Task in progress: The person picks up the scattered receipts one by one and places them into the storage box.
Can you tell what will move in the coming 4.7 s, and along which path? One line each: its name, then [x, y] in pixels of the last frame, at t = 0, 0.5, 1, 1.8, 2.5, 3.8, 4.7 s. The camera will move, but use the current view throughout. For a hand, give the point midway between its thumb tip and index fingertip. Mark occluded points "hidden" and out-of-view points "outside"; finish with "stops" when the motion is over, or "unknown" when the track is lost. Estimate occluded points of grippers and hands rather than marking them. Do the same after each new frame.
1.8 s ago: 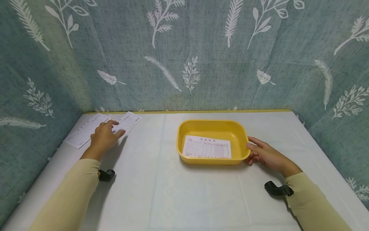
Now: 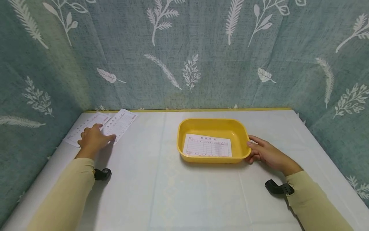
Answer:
white paper receipt with red print: [118, 125] [117, 126] [117, 124] [118, 120] [128, 122] [156, 125] [173, 132]
left hand: [104, 131] [102, 131] [98, 127] [98, 124] [104, 124] [131, 123] [150, 125]

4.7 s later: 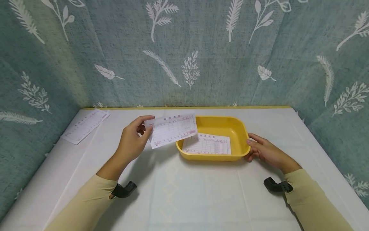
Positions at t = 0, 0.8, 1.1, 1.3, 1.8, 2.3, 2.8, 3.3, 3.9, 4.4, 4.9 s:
white paper receipt with red print: [172, 130] [186, 132] [191, 132] [193, 131] [199, 133] [202, 136] [202, 138] [203, 139] [204, 141] [209, 143] [210, 143]
left hand: [149, 122] [164, 122] [169, 124] [172, 124] [179, 125] [182, 127] [184, 128] [186, 131] [186, 134] stops

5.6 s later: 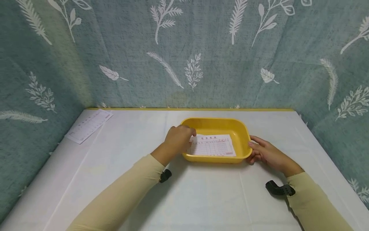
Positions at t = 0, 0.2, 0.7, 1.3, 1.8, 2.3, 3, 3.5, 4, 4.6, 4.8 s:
left hand: [188, 139] [189, 141] [189, 139] [185, 128] [165, 123] [143, 124] [134, 126] [126, 126] [115, 125] [97, 126] [91, 128]

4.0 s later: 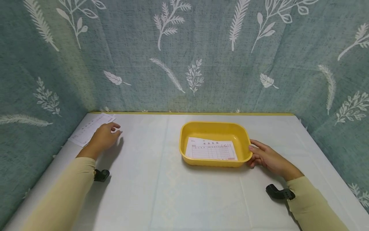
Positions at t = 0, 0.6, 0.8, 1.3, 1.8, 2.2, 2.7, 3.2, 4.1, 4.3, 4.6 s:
white paper receipt with red print: [91, 130] [91, 130] [91, 130] [91, 130] [93, 128] [95, 129] [100, 129] stops
left hand: [117, 129] [99, 130] [93, 132] [82, 134] [79, 139] [80, 140] [83, 141] [80, 142] stops

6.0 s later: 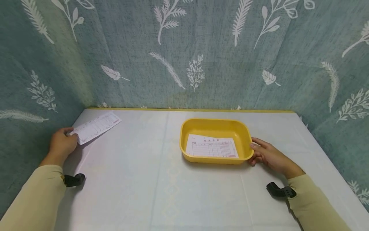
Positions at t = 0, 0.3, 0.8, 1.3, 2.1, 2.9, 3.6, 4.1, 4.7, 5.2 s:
white paper receipt with red print: [95, 128] [95, 127] [100, 123] [111, 122] [127, 124] [140, 123] [156, 123] [170, 123] [186, 123] [195, 128]
left hand: [68, 132] [66, 130] [73, 125] [80, 122] [96, 123] [110, 121] [124, 121] [138, 121] [156, 121] [168, 122]

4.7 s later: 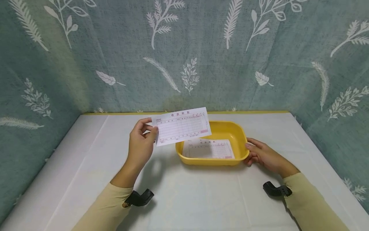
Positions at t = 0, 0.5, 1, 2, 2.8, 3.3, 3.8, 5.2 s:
white paper receipt with red print: [182, 126] [191, 130] [196, 136] [198, 143] [199, 143] [197, 144] [200, 144] [203, 146]
left hand: [152, 124] [163, 125] [171, 130] [175, 135] [176, 136] [175, 138] [176, 140] [178, 144]

